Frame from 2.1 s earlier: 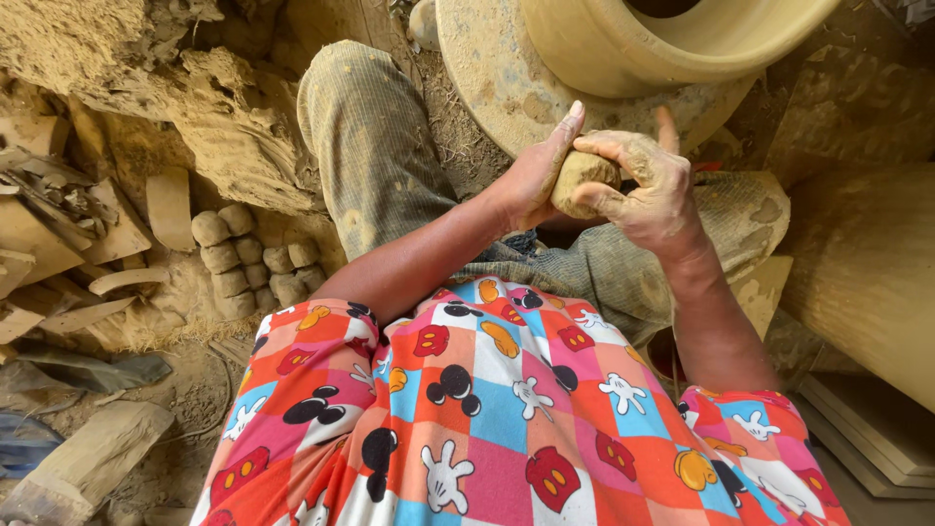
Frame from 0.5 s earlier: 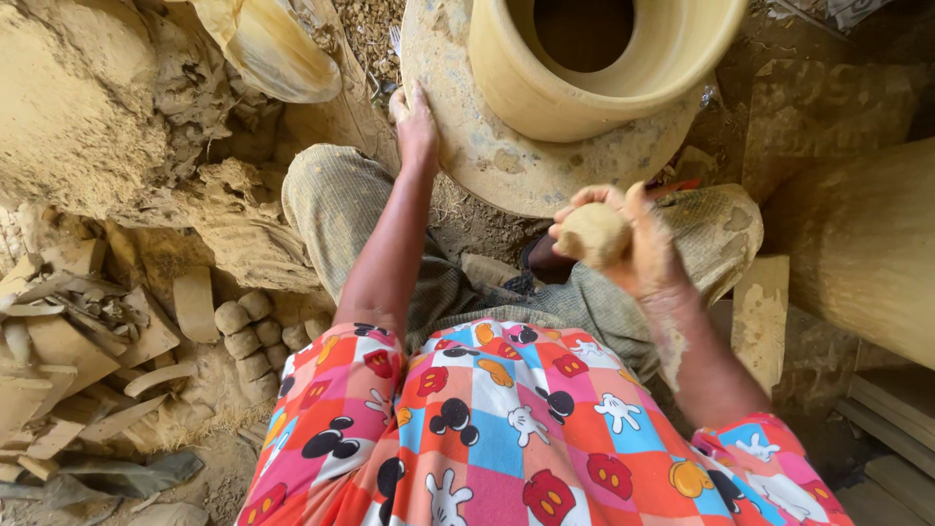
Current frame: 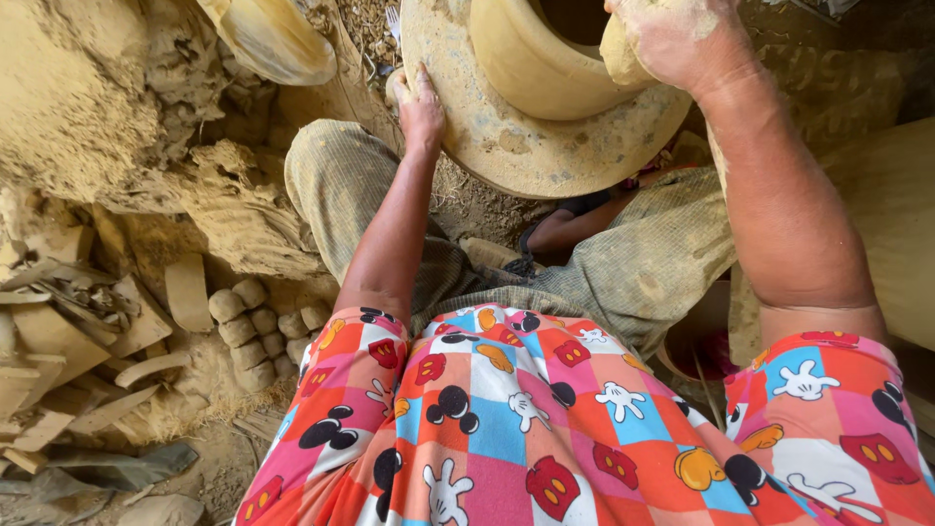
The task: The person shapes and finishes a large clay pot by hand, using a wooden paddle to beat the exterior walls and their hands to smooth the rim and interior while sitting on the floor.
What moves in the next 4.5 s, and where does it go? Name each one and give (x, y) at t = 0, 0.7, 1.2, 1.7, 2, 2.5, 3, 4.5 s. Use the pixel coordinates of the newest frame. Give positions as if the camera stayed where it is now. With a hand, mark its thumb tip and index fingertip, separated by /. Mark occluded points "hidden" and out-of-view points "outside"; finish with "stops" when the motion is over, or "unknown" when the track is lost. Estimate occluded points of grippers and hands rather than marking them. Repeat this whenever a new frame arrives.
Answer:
lump of clay: (625, 50) (603, 74) (603, 69) (603, 71) (610, 70) (609, 67) (585, 75) (608, 62)
large clay pot: (562, 51) (547, 71) stops
left hand: (418, 67)/(413, 70) (420, 74)/(412, 72) (418, 74)/(409, 72) (394, 60)/(381, 65) (411, 59)/(385, 59) (415, 66)/(409, 72) (419, 64)/(400, 69) (415, 50)/(397, 56)
right hand: outside/(620, 6) (610, 46)/(628, 44) (595, 118)/(606, 80) (589, 117)/(613, 58) (598, 114)/(604, 40) (582, 104)/(603, 40) (602, 96)/(594, 50) (594, 106)/(594, 20)

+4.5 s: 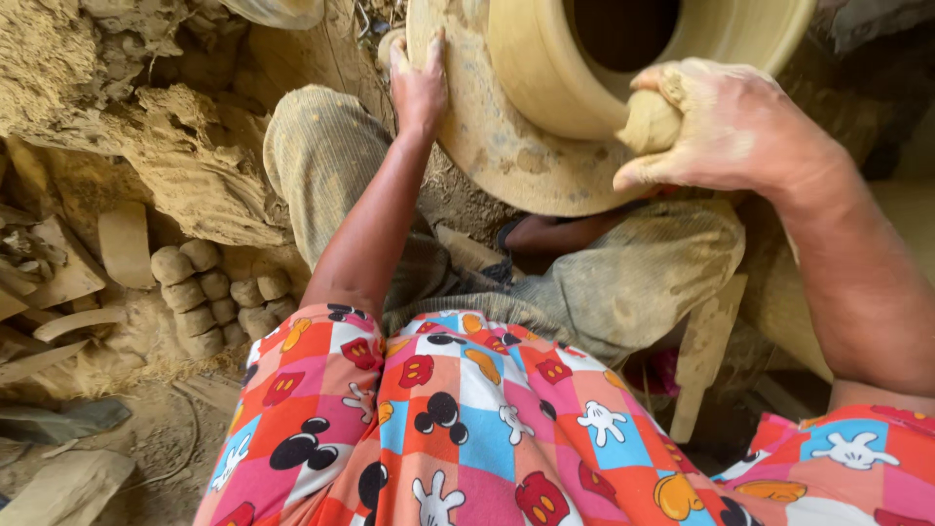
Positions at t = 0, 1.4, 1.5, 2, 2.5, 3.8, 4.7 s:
lump of clay: (652, 121) (655, 143) (654, 141) (643, 128) (642, 113) (649, 109) (669, 112)
right hand: (627, 164)/(646, 73) (686, 89)/(656, 73) (692, 80)/(666, 63) (678, 113)/(676, 58) (581, 106)/(643, 57) (603, 107)/(636, 69) (734, 124)/(778, 32)

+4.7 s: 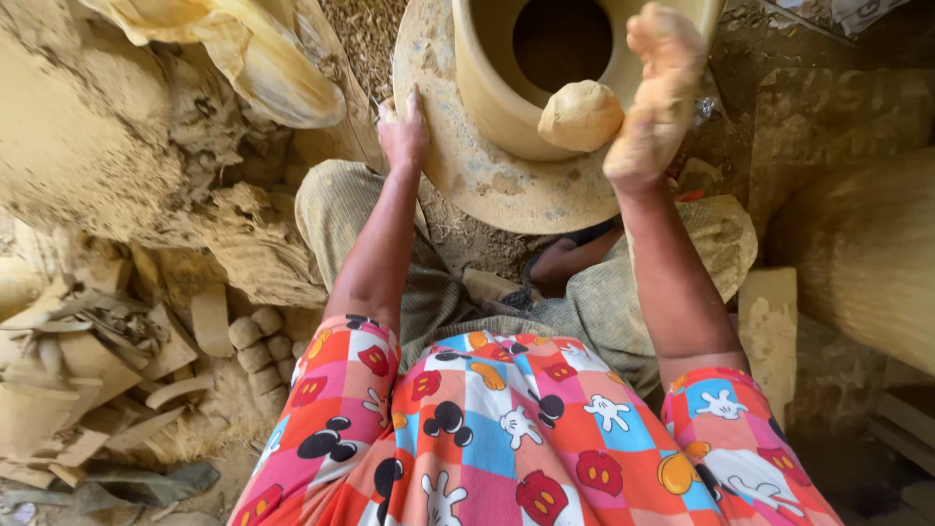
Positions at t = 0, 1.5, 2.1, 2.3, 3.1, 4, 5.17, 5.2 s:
lump of clay: (581, 117) (553, 99) (541, 117) (536, 110) (552, 101) (566, 100) (613, 97) (611, 94)
large clay pot: (573, 58) (550, 46) (548, 26) (554, 38) (549, 72) (556, 78) (571, 60) (568, 60)
round pottery turntable: (529, 143) (515, 136) (508, 138) (509, 141) (509, 151) (520, 148) (530, 133) (528, 133)
left hand: (413, 92)/(391, 102) (407, 81)/(392, 84) (406, 64)/(395, 64) (410, 59)/(396, 57) (407, 83)/(395, 87) (411, 103)/(399, 104) (422, 131)/(396, 138) (415, 126)/(392, 134)
right hand: (639, 114)/(656, 29) (601, 164)/(592, 66) (608, 170)/(551, 105) (612, 184)/(565, 114) (592, 177)/(611, 89) (617, 174)/(655, 85) (591, 164)/(689, 84) (581, 172)/(664, 90)

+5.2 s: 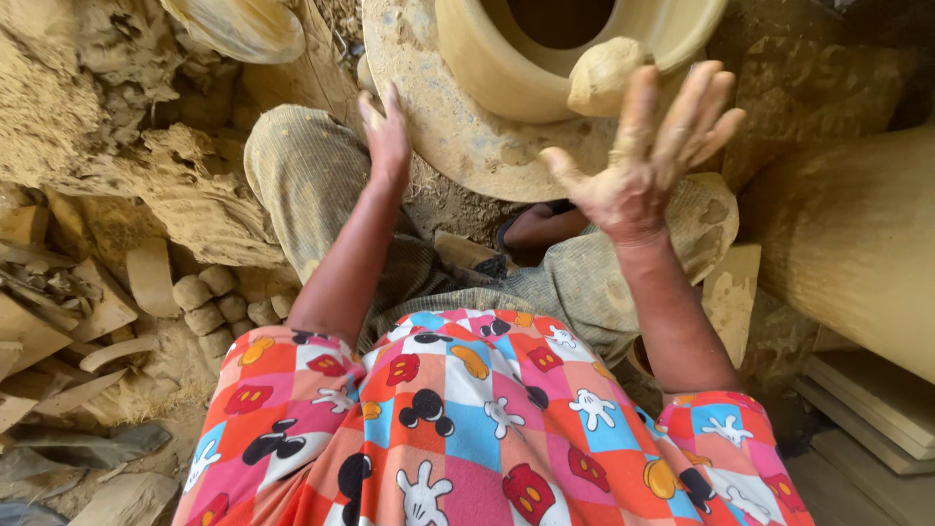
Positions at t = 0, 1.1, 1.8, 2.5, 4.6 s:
lump of clay: (608, 76) (657, 51) (636, 16) outside outside
large clay pot: (570, 39) (585, 44) (593, 43) (587, 33) outside
round pottery turntable: (514, 114) (508, 120) (504, 127) (494, 122) (507, 66)
left hand: (388, 86)/(362, 92) (343, 38)/(358, 42) (354, 37)/(371, 46) (381, 50)/(359, 41) (382, 49)/(375, 47)
right hand: (566, 159)/(664, 78) (599, 145)/(629, 67) (622, 134)/(628, 22) (676, 98)/(639, 13) outside

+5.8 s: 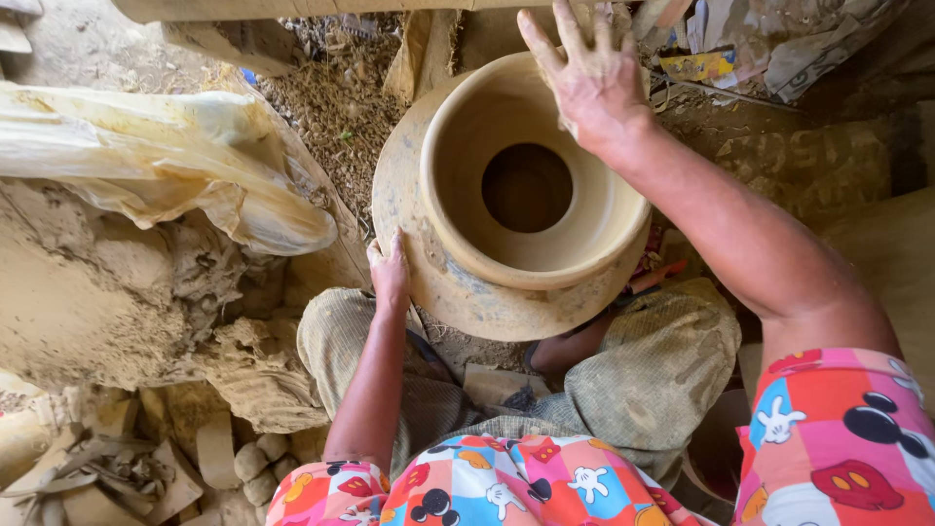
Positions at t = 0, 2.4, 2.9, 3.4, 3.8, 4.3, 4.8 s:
lump of clay: hidden (630, 126) (643, 127) (637, 167) (602, 186) (561, 221) (572, 216)
large clay pot: (535, 175) hidden hidden hidden (546, 181) (526, 192) (518, 198)
round pottery turntable: (508, 234) hidden hidden hidden (499, 253) stops
right hand: (583, 81)/(556, 24) (668, 214)/(646, 140) (670, 211)/(650, 163) (650, 232)/(622, 190) (615, 235)/(590, 206) (553, 277)/(539, 202) (555, 294)/(545, 220)

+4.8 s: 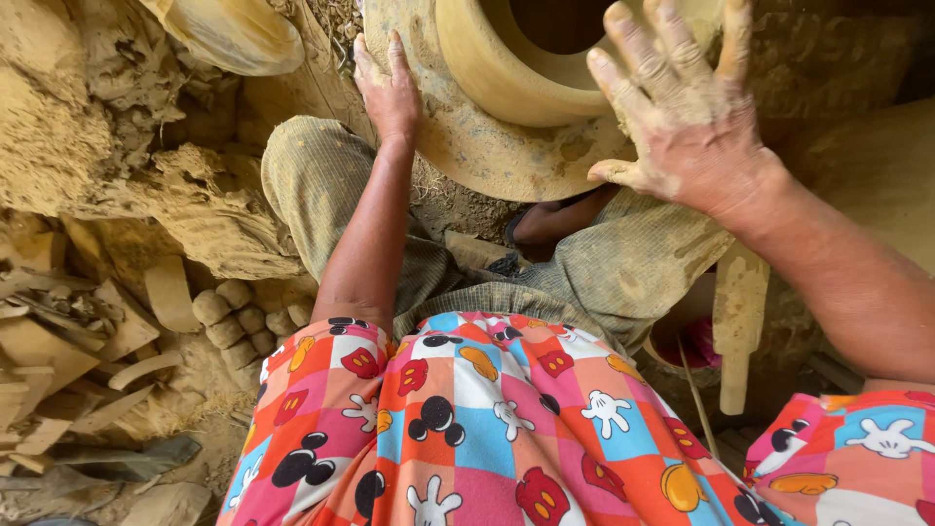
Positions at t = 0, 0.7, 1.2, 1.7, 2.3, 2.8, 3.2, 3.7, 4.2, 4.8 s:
lump of clay: (666, 78) (688, 73) (704, 53) (702, 50) (699, 8) outside outside outside outside (675, 18)
large clay pot: (555, 47) (545, 19) (542, 9) (545, 22) (562, 31) (593, 25) (601, 28) (617, 15) (604, 28) (523, 0)
round pottery turntable: (511, 117) (496, 102) (501, 94) (505, 104) (499, 113) (498, 119) (500, 122) (513, 114) (509, 118) (489, 87)
left hand: (391, 41)/(353, 36) (368, 41)/(359, 40) (370, 52)/(358, 50) (378, 72)/(364, 69) (360, 38)/(346, 33) (363, 27)/(351, 27) (376, 36)/(356, 36) (389, 35)/(375, 40) (381, 38)/(346, 33) outside
right hand: (606, 180)/(623, 79) (589, 168)/(621, 95) (595, 169)/(631, 84) (633, 154)/(685, 59) (638, 135)/(689, 25) (652, 146)/(677, 59) (676, 147)/(689, 47) (676, 168)/(660, 65) (660, 120)/(694, 25) (682, 140)/(775, 47)

